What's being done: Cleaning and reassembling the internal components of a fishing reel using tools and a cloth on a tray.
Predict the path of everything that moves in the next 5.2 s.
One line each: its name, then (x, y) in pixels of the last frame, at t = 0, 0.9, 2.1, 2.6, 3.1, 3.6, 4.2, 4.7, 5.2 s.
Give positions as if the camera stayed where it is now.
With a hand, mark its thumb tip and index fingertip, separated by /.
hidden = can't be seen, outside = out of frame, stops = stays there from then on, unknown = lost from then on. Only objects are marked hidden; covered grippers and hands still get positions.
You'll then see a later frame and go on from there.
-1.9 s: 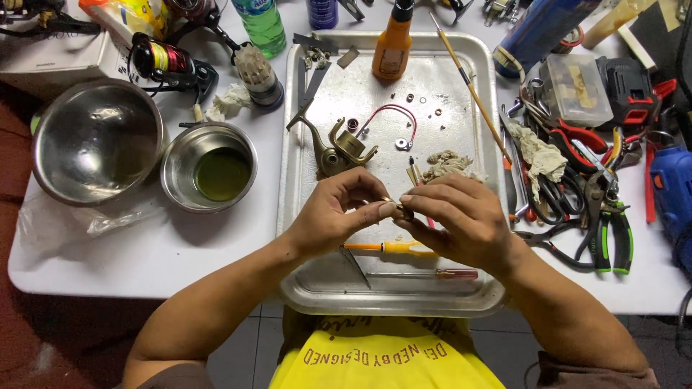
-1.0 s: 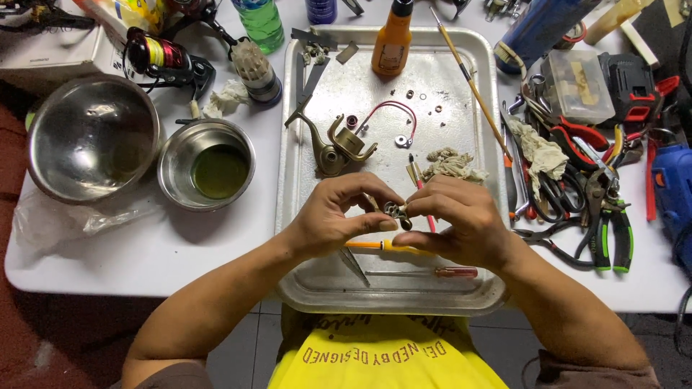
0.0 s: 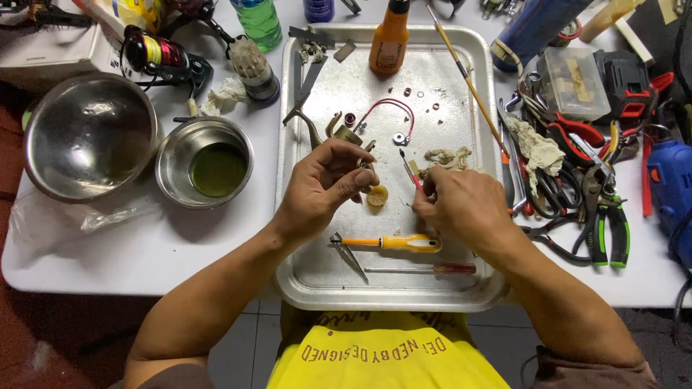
small brass reel part with a round cup end: (364, 171) (357, 167) (374, 171) (382, 177) (390, 192) (391, 193) (394, 197) stops
small red-handled paintbrush: (419, 188) (409, 159) (383, 173) hidden hidden hidden hidden (433, 168) hidden
left hand: (369, 174)/(371, 157) (360, 162)/(356, 156) (365, 164)/(369, 162) (376, 175)/(372, 179) (382, 191)/(387, 187) (382, 190)/(389, 190) (388, 194)/(395, 192) (389, 198)/(394, 196) (386, 198)/(394, 187)
right hand: (421, 203)/(436, 200) (438, 181)/(426, 176) (422, 185)/(408, 181) (464, 190)/(450, 181) (468, 191)/(454, 189) (441, 208)/(429, 200) (427, 211)/(430, 202) (430, 212)/(437, 205) (446, 202)/(445, 196)

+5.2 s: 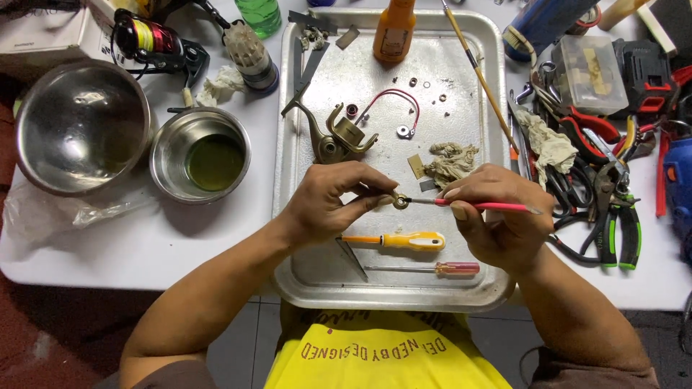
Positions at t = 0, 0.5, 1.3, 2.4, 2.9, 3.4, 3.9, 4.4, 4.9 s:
small brass reel part with a round cup end: (398, 201) (397, 207) (394, 217) (370, 161) (375, 168) (384, 178) (389, 183) (390, 193) (391, 195)
small red-handled paintbrush: (471, 204) (466, 186) (459, 207) (420, 181) (409, 191) (472, 184) (465, 186) (463, 187) (478, 193)
left hand: (388, 197)/(397, 186) (388, 201)/(398, 195) (391, 207)/(403, 200) (358, 158)/(367, 147) (363, 162)/(372, 151) (374, 177)/(377, 164) (374, 182)/(381, 168) (379, 188)/(389, 177) (381, 191)/(391, 178)
right hand: (453, 204)/(451, 197) (461, 186)/(441, 187) (451, 215)/(438, 209) (413, 180)/(407, 175) (405, 196)/(395, 191) (467, 189)/(459, 179) (455, 188)/(447, 183) (458, 189)/(446, 184) (469, 195)/(457, 187)

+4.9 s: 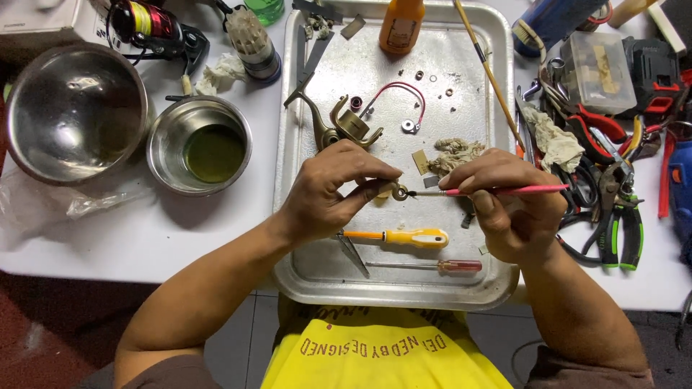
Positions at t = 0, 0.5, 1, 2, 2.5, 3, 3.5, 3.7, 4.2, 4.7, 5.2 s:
small brass reel part with a round cup end: (397, 191) (399, 192) (401, 195) (403, 200) stops
small red-handled paintbrush: (488, 191) (472, 201) (475, 202) (479, 180) (476, 190) (477, 202) (472, 208) (473, 203) (493, 190) (473, 199) (470, 195)
left hand: (387, 187)/(397, 174) (389, 189)/(396, 175) (397, 194)/(400, 181) (398, 195)/(407, 190) stops
right hand: (478, 193)/(466, 185) (463, 201)/(455, 194) (458, 200)/(455, 196) (468, 176)/(465, 179) (460, 189)/(458, 186) (455, 202)/(455, 197) (449, 209)/(450, 201) (450, 206)/(452, 199) (477, 189)/(471, 186) (449, 199)/(447, 194) (445, 199)/(444, 191)

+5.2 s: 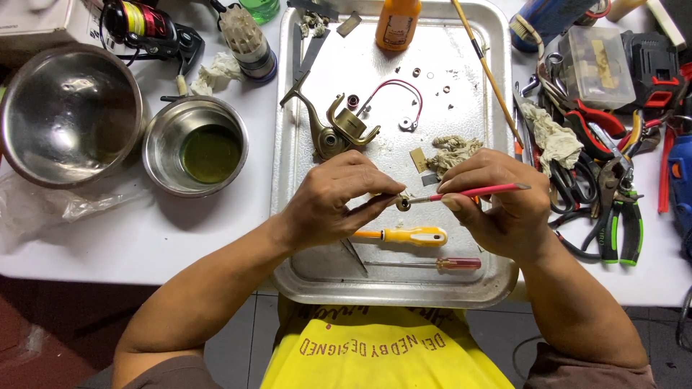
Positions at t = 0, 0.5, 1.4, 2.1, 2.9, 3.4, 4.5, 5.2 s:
small brass reel part with a round cup end: (401, 202) (400, 202) (395, 186) (398, 178) (402, 181) (403, 185) (381, 148) (386, 158)
small red-handled paintbrush: (468, 193) (465, 201) (440, 174) (504, 177) (478, 189) (478, 190) (474, 176) (416, 186)
left hand: (395, 197)/(406, 192) (394, 196)/(406, 191) (387, 180)/(385, 181) (390, 190)/(392, 177) (394, 194)/(396, 182) (398, 195)/(400, 187) (375, 166)/(374, 153) (378, 169)/(379, 157)
right hand: (443, 197)/(442, 189) (439, 201)/(444, 198) (416, 202)/(416, 174) (484, 179)/(455, 166) (450, 187)/(436, 182) (450, 188)/(436, 186) (446, 174)/(442, 171) (405, 190)/(398, 182)

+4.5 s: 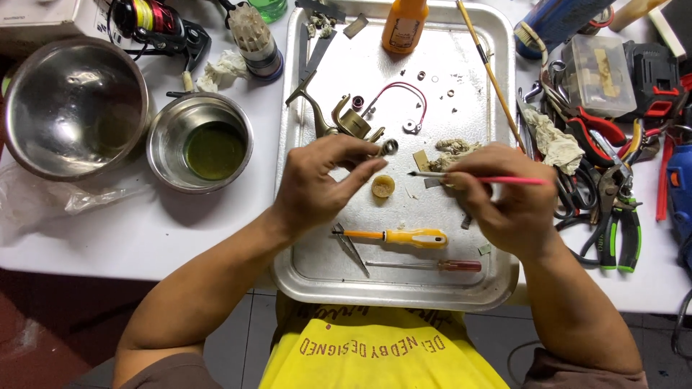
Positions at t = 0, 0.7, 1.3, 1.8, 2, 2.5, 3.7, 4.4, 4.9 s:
small brass reel part with a round cup end: (386, 149) (391, 159) (391, 159) (399, 169) (398, 170) (400, 171) (402, 175) (400, 172) (404, 177)
small red-handled paintbrush: (478, 178) (419, 188) (478, 177) (479, 177) (481, 181) (474, 190) (466, 199) (468, 202) (457, 220)
left hand: (380, 167)/(379, 153) (383, 169)/(384, 158) (385, 169)/(386, 157) (392, 179)/(394, 170) (393, 180)/(395, 171) (393, 179)/(393, 171) (394, 187)/(395, 176) (387, 180)/(393, 169) (394, 189)/(397, 175)
right hand: (450, 176)/(446, 173) (408, 192)/(401, 184) (450, 173)/(446, 172) (454, 171)/(448, 168) (456, 173)/(448, 171) (448, 184)/(441, 178) (442, 190)/(438, 188) (444, 198)/(440, 186) (432, 214)/(446, 205)

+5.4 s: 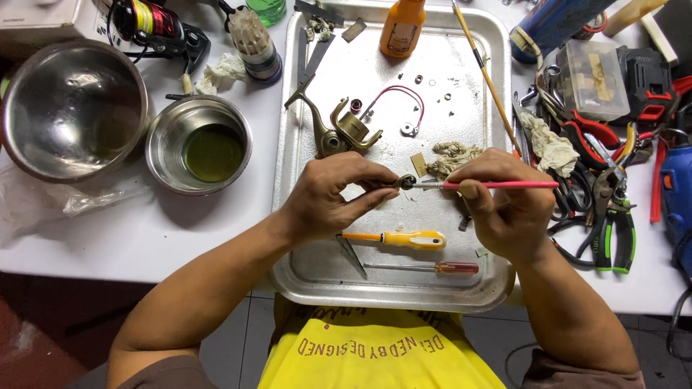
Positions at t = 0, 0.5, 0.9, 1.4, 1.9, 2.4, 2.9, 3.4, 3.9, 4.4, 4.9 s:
small brass reel part with a round cup end: (403, 183) (400, 179) (401, 178) (401, 177) (401, 177) (401, 179) (401, 179) (401, 180) (401, 179) (385, 153) (388, 160)
small red-handled paintbrush: (483, 185) (455, 215) (459, 221) (476, 208) (468, 215) (472, 205) (467, 206) (469, 201) (460, 211) (427, 182) (415, 189)
left hand: (392, 191)/(399, 176) (393, 189)/(396, 178) (391, 187)/(393, 176) (389, 186)/(394, 174) (390, 186)/(394, 175) (393, 191)/(395, 179) (392, 189)/(396, 178) (393, 190)/(395, 179) (392, 190)/(395, 179) (379, 167)/(378, 152) (382, 170)/(381, 157)
right hand: (461, 185)/(450, 181) (435, 211)/(429, 202) (439, 208)/(427, 203) (451, 202)/(445, 194) (445, 203)/(437, 199) (453, 198)/(449, 194) (450, 199)/(445, 196) (447, 194)/(444, 185) (440, 204)/(439, 197) (415, 179)/(413, 177) (405, 188)/(399, 183)

